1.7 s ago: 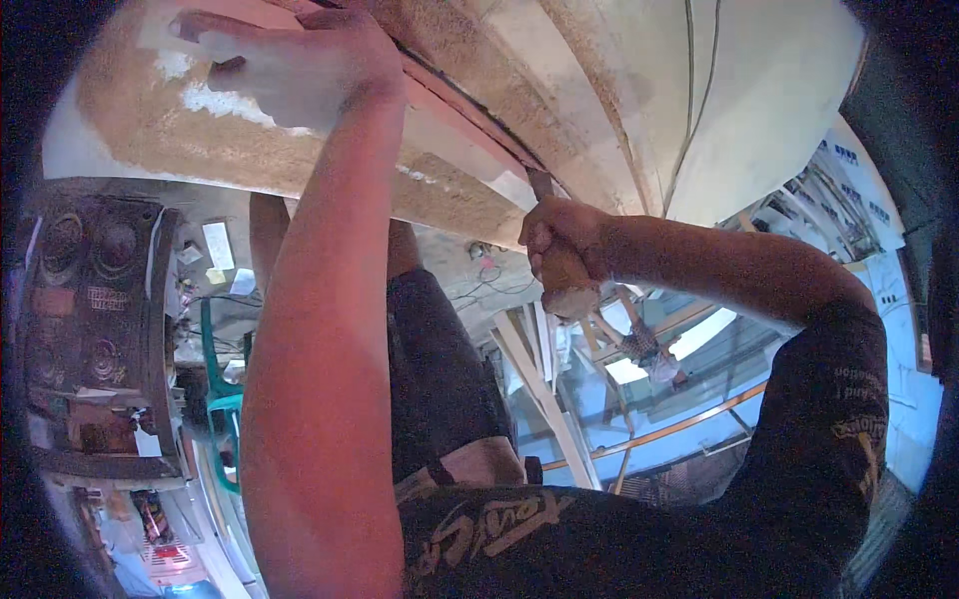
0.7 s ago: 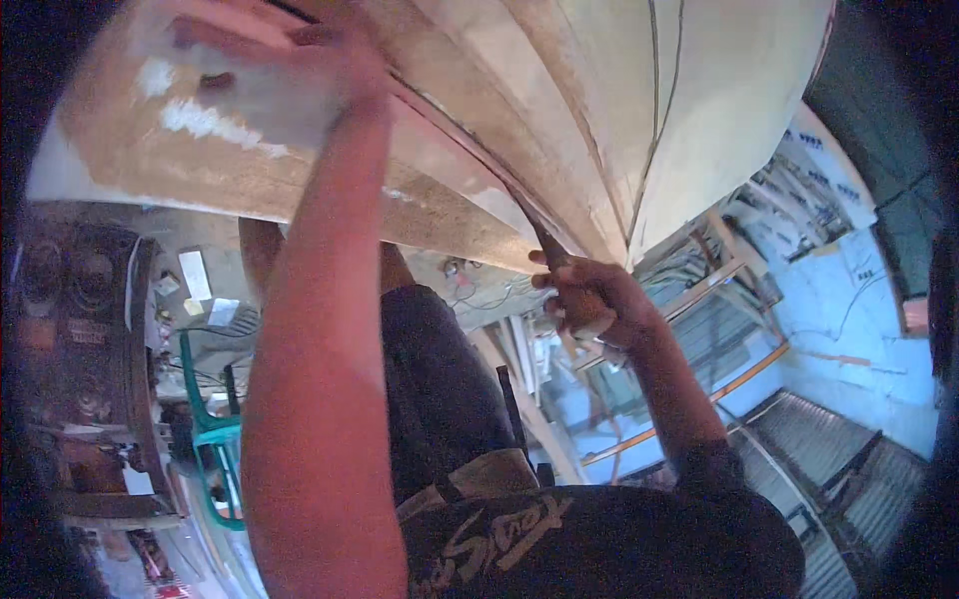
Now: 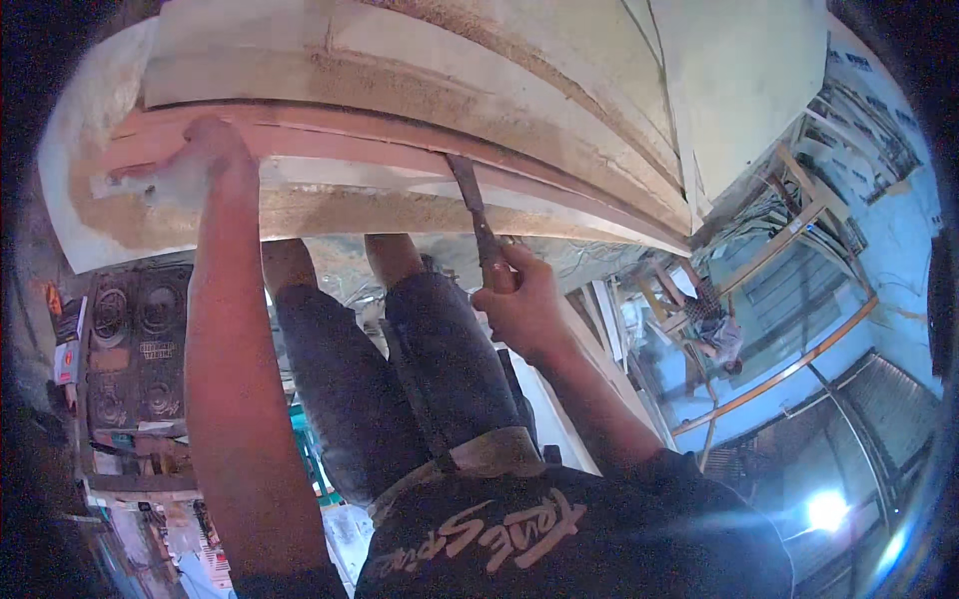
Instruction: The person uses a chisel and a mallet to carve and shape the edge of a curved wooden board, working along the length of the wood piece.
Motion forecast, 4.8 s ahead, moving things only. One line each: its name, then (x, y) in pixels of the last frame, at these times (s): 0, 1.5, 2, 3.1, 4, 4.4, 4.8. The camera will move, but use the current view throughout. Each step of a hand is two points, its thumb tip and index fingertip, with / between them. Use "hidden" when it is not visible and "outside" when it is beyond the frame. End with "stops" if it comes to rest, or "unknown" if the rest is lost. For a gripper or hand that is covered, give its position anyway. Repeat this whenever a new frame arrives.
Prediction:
wide chisel with wooden handle: (485, 237) (541, 238) (548, 226) (577, 208) (421, 250) (404, 226) (393, 220)
right hand: (478, 290)/(487, 253) (546, 268)/(529, 250) (543, 224)/(544, 236) (573, 186)/(554, 190) (399, 268)/(398, 269) (399, 228)/(395, 237) (391, 229)/(392, 227)

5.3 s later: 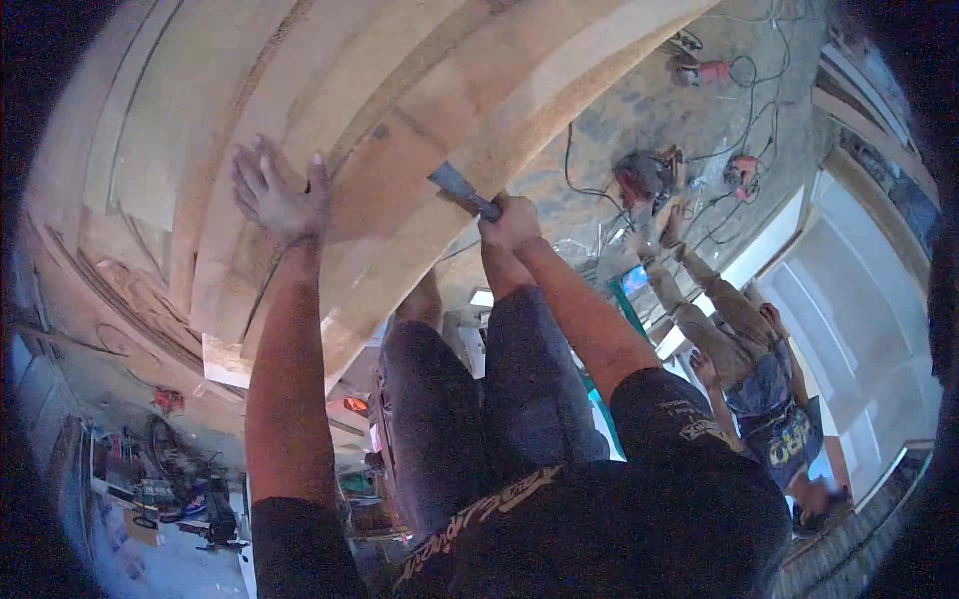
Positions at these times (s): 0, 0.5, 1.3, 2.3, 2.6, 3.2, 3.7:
wide chisel with wooden handle: (479, 205) (484, 201) (485, 202) (483, 212) (468, 218) (467, 226) (474, 239)
right hand: (483, 217)/(489, 207) (482, 217)/(495, 209) (481, 214)/(496, 208) (488, 238)/(497, 232) (460, 239)/(472, 238) (457, 240)/(474, 250) (481, 285)/(476, 234)

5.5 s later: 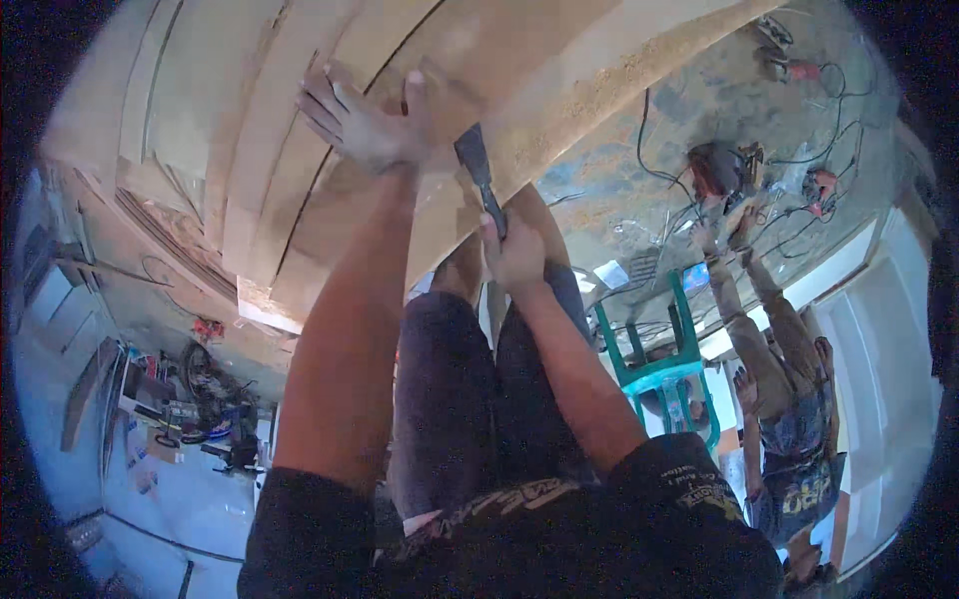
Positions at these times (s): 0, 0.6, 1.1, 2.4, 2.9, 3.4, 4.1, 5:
wide chisel with wooden handle: (490, 199) (501, 219) (509, 212) (502, 219) (508, 216) (495, 226) (475, 231) (450, 225)
left hand: (422, 79)/(331, 66) (420, 82)/(336, 68) (420, 81)/(338, 67) (398, 84)/(342, 67) (395, 83)/(344, 69) (394, 86)/(344, 69) (390, 92)/(343, 71) (383, 94)/(345, 81)
right hand: (482, 221)/(498, 224) (508, 277)/(528, 270) (518, 250)/(526, 238) (513, 273)/(529, 262) (508, 249)/(518, 229) (483, 255)/(496, 242) (465, 287)/(483, 276) (427, 281)/(446, 270)

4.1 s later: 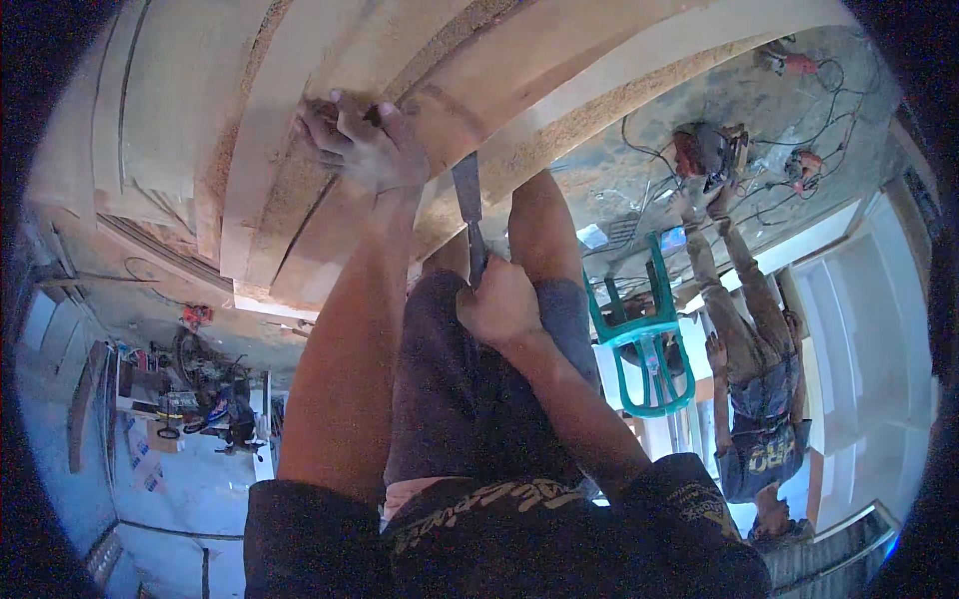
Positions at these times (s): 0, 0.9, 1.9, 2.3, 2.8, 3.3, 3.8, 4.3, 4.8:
wide chisel with wooden handle: (475, 237) (456, 242) (512, 196) (531, 225) (515, 238) (528, 210) (517, 215) (509, 238) (501, 246)
left hand: (388, 107)/(337, 88) (378, 103)/(338, 95) (376, 90)/(328, 82) (380, 93)/(335, 85) (384, 96)/(343, 85) (383, 93)/(343, 80) (378, 98)/(342, 87) (375, 101)/(330, 92) (350, 101)/(314, 100)
right hand: (469, 290)/(484, 277) (440, 296)/(455, 282) (573, 223)/(543, 206) (602, 259)/(571, 238) (577, 292)/(556, 266) (595, 247)/(573, 229) (580, 253)/(558, 235) (574, 293)/(557, 273) (561, 301)/(543, 277)

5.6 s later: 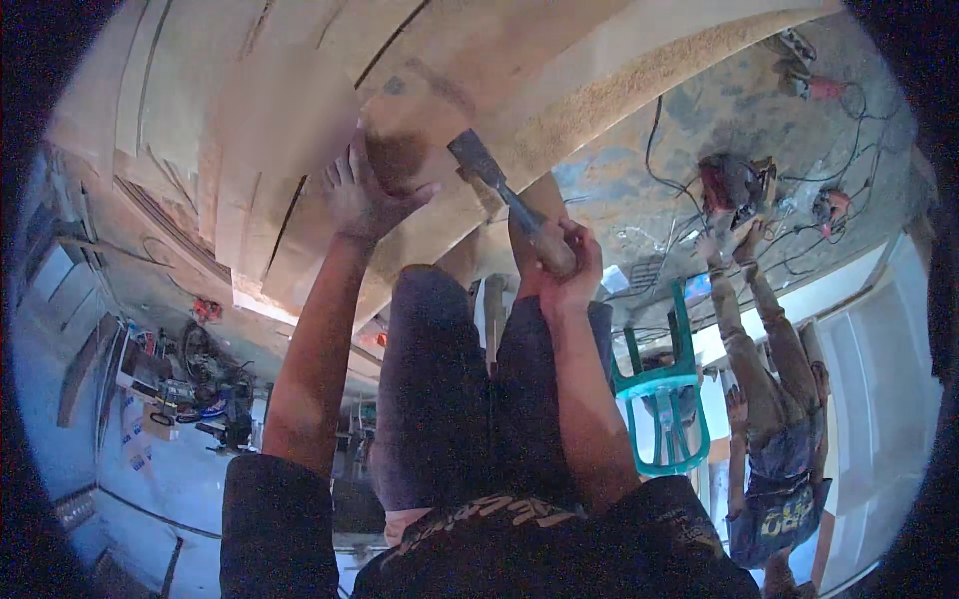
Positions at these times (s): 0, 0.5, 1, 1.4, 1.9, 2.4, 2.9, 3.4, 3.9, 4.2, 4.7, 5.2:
wide chisel with wooden handle: (515, 207) (496, 238) (498, 237) (513, 224) (519, 237) (497, 241) (519, 237) (548, 210) (499, 219) (500, 192) (557, 202) (522, 237)
left hand: (440, 180)/(368, 117) (433, 165)/(361, 115) (428, 169)/(374, 116) (431, 169)/(372, 116) (430, 170)/(380, 119) (436, 167)/(376, 114) (432, 165)/(360, 116) (426, 169)/(354, 122) (429, 163)/(359, 118) (420, 160)/(366, 116) (432, 170)/(361, 117) (432, 165)/(361, 115)
right hand: (584, 235)/(563, 224) (537, 289)/(530, 269) (555, 293)/(545, 283) (553, 261)/(543, 255) (578, 295)/(567, 293) (555, 301)/(552, 309) (595, 301)/(584, 266) (646, 256)/(609, 245) (609, 248)/(587, 246) (622, 178)/(608, 189) (609, 224)/(595, 220) (552, 276)/(541, 291)

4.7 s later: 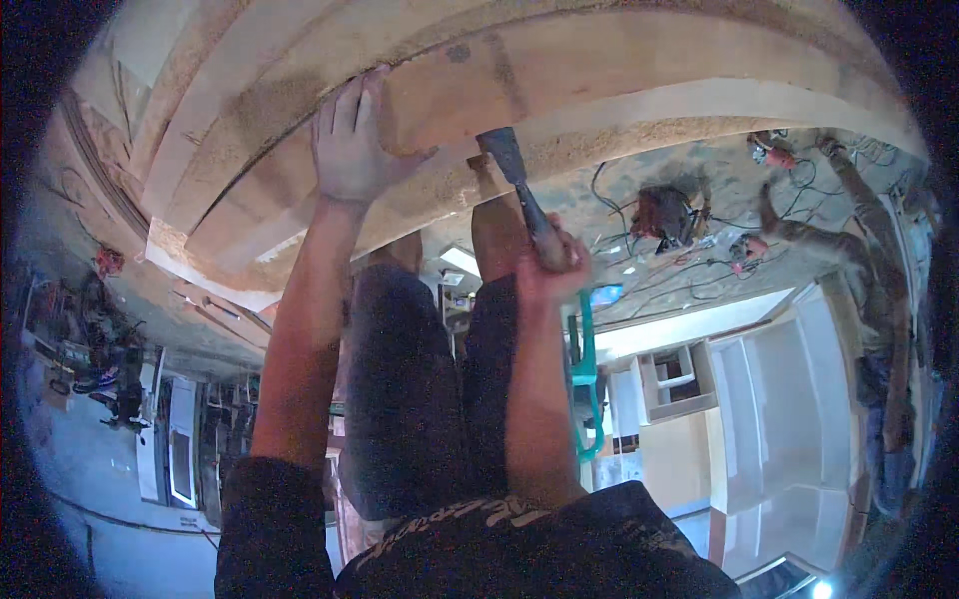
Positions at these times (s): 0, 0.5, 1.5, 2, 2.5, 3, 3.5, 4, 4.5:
wide chisel with wooden handle: (529, 205) (506, 235) (515, 242) (533, 226) (505, 206) (511, 224) (535, 236) (508, 206) (507, 214)
left hand: (425, 146)/(383, 67) (429, 141)/(383, 65) (451, 146)/(390, 72) (453, 159)/(392, 74) (428, 99)/(392, 75) (410, 93)/(395, 81) (419, 91)/(407, 76) (409, 86)/(398, 76) (410, 89)/(393, 75)
right hand: (574, 236)/(562, 229) (532, 279)/(512, 290) (538, 279)/(522, 302) (564, 261)/(544, 272) (527, 232)/(517, 229) (545, 266)/(525, 296) (557, 257)/(543, 282) (524, 214)/(503, 215) (517, 238)/(507, 248)

